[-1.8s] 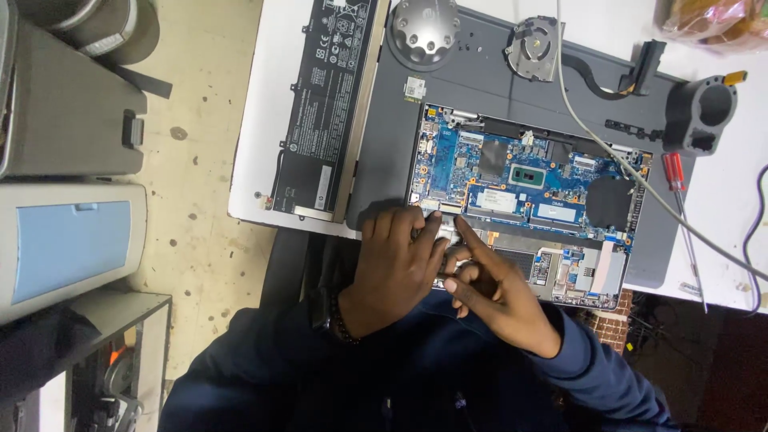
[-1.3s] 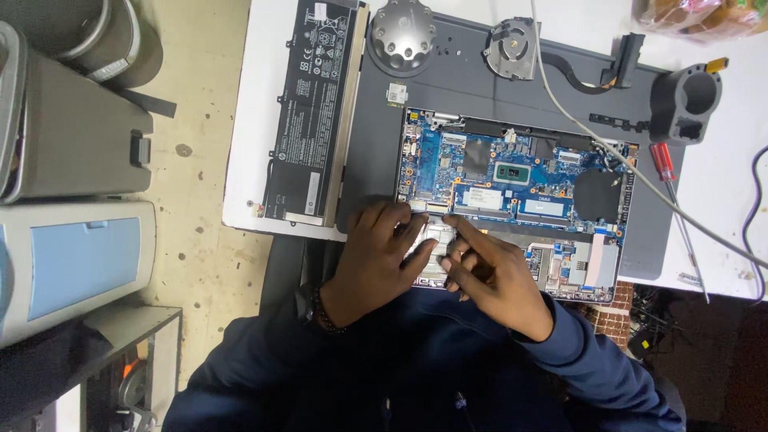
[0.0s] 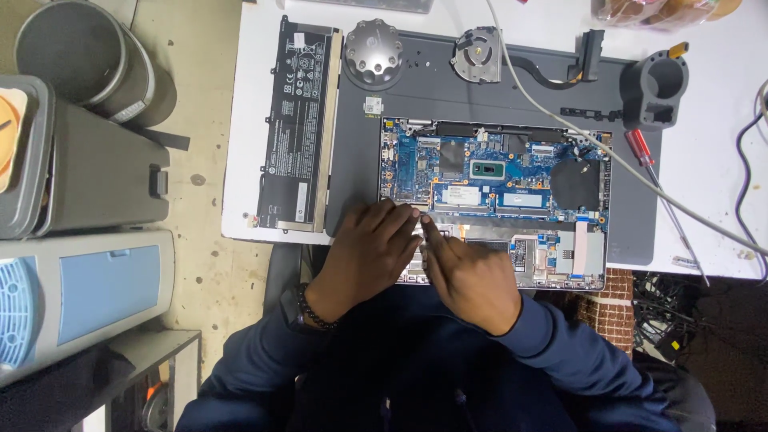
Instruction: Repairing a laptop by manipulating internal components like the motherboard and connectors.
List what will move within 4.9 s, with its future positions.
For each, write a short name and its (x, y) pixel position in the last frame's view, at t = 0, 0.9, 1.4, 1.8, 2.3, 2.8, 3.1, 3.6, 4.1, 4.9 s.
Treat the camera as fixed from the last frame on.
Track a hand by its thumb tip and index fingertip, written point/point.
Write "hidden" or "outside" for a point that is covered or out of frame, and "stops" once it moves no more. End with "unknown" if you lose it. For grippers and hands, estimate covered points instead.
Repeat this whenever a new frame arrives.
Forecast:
red-handled screwdriver: (667, 208) (667, 208) (667, 208) (667, 208) (667, 208) (664, 196) (693, 210) (651, 291) (561, 257) (537, 252)
left hand: (423, 242)/(419, 222) (414, 237)/(415, 226) (407, 218)/(409, 203) (397, 207)/(394, 206) (403, 210)/(403, 202) (401, 221)/(403, 211) (401, 229)/(404, 214) (406, 221)/(409, 215) (403, 219)/(403, 209) (397, 213)/(395, 211)
right hand: (431, 252)/(424, 220) (437, 261)/(427, 218) (442, 246)/(429, 215) (445, 243)/(428, 217) (436, 246)/(421, 220) (661, 201)/(680, 188) (701, 213)/(698, 209) (664, 292)/(668, 300) (550, 253)/(574, 261) (542, 262)/(561, 263)

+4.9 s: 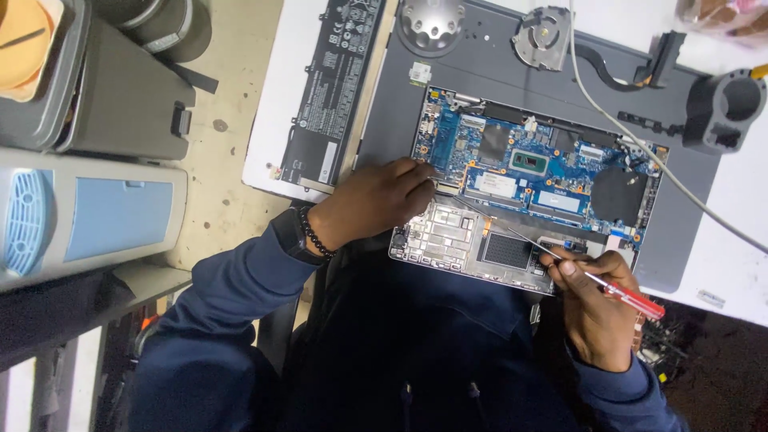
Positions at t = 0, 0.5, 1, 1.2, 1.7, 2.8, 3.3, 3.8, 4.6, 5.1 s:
red-handled screwdriver: (558, 258) (553, 238) (570, 236) (550, 244) (533, 222) (532, 234) (539, 235) (536, 241) (529, 237) (523, 236)
left hand: (424, 190)/(423, 187) (426, 189)/(410, 197) (439, 196)/(434, 206) (436, 196)/(437, 199) (416, 177)/(419, 185) (425, 190)/(434, 187) (421, 182)/(453, 167) (430, 190)/(455, 174) (419, 189)/(446, 185) (421, 188)/(444, 184)
right hand: (564, 268)/(584, 273) (568, 249)/(575, 249) (614, 257)/(602, 227) (607, 265)/(601, 264) (570, 238)/(561, 231) (566, 255)/(546, 236) (560, 249)/(541, 236) (553, 257)/(535, 245) (559, 260)/(545, 249) (552, 258)/(537, 244)

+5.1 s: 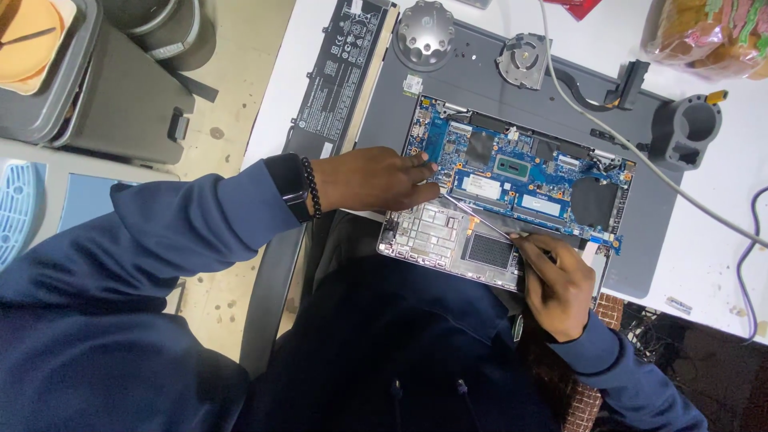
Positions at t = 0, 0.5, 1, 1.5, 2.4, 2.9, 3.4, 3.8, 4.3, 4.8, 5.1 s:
red-handled screwdriver: (504, 235) (503, 236) (662, 247) (679, 239) (707, 226) stops
left hand: (410, 187)/(431, 183) (405, 187)/(427, 186) (403, 188)/(422, 185) (425, 190)/(422, 187) (429, 194)/(425, 195) (429, 212)/(434, 190) (446, 242)/(433, 199) (440, 235)/(438, 212) (434, 234)/(440, 206) (431, 217)/(442, 208) (424, 206)/(445, 192)
right hand: (530, 256)/(516, 242) (528, 259)/(515, 249) (692, 276)/(684, 262) (732, 258)/(726, 242) (506, 230)/(505, 204) (504, 206)/(491, 182) (504, 212)/(497, 195) (511, 208)/(505, 199) (508, 213)/(501, 203) stops

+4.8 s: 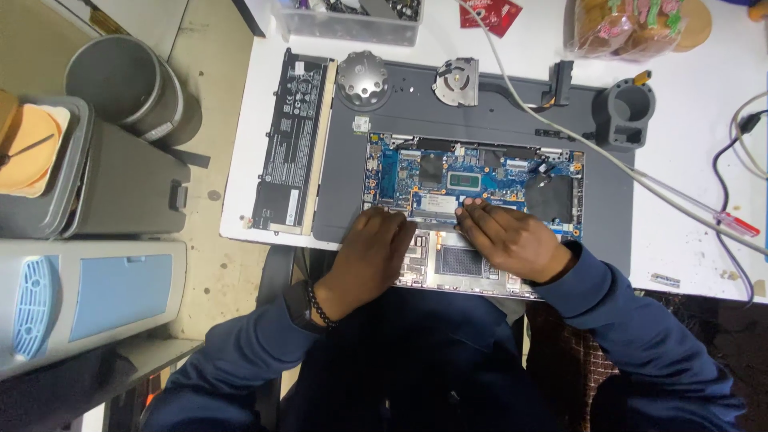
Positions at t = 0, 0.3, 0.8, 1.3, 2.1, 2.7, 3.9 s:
left hand: (403, 238)/(412, 228) (393, 230)/(408, 214) (399, 213)/(404, 204) (394, 215)/(397, 208) (397, 230)/(400, 206) (401, 209)/(408, 186) (366, 101)/(379, 89)
right hand: (468, 224)/(464, 216) (470, 225)/(462, 214) (479, 213)/(475, 206) (511, 185)/(515, 166) (499, 192)/(509, 162) (496, 206)/(499, 172) (460, 188)/(453, 160)

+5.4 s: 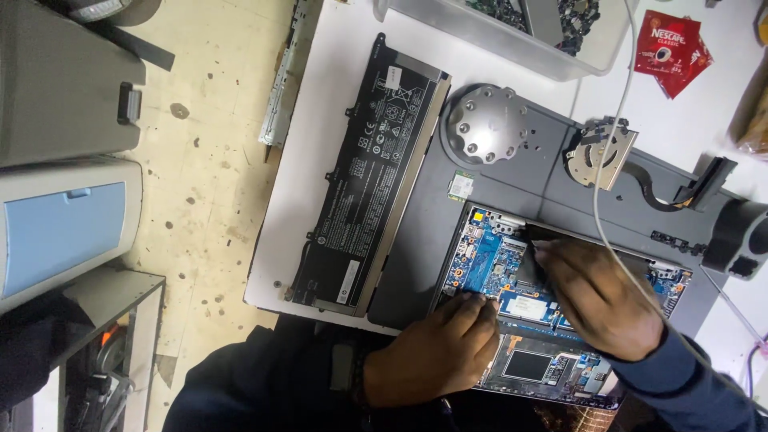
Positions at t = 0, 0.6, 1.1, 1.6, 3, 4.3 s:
blue laptop motherboard: (554, 288) (566, 296) (581, 305) (575, 303) (583, 305) (639, 377)
left hand: (492, 354)/(496, 327) (521, 379)/(513, 369) (499, 347)/(523, 329) (559, 266)/(573, 257) (597, 293)/(606, 278) (631, 430)/(674, 340)
right hand: (554, 277)/(541, 254) (630, 348)/(655, 317) (701, 343)/(703, 328) (621, 368)/(631, 355) (643, 377)/(633, 362) outside

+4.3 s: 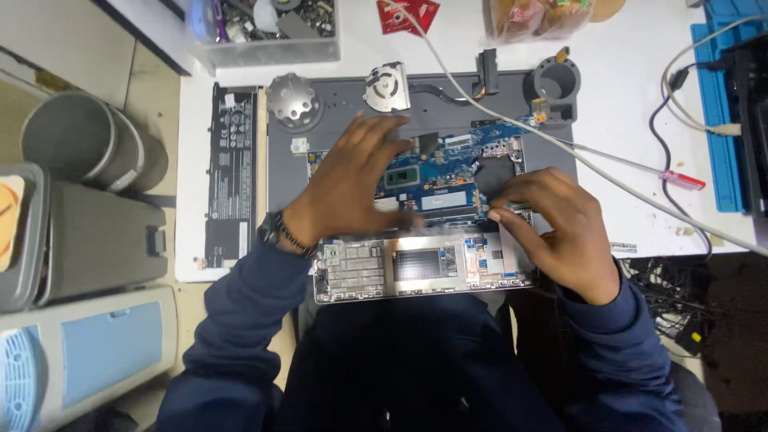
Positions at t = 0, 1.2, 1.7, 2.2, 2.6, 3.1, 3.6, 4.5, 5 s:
blue laptop motherboard: (404, 182) (363, 164) (357, 167) (363, 165) (355, 167) (368, 167) (396, 175) (394, 178) (400, 184)
left hand: (425, 227)/(415, 146) (385, 238)/(374, 103) (373, 233)/(366, 102) (375, 244)/(372, 103) (373, 240)/(367, 104) (382, 242)/(376, 102) (409, 239)/(418, 120) (411, 236)/(417, 139) (417, 242)/(426, 150)
right hand: (491, 215)/(493, 207) (341, 230)/(333, 203) (354, 268)/(332, 241) (332, 286)/(333, 246) (330, 291)/(330, 247) (331, 289)/(330, 249) (328, 301)/(330, 250) (326, 309)/(329, 253) (327, 308)/(328, 252)

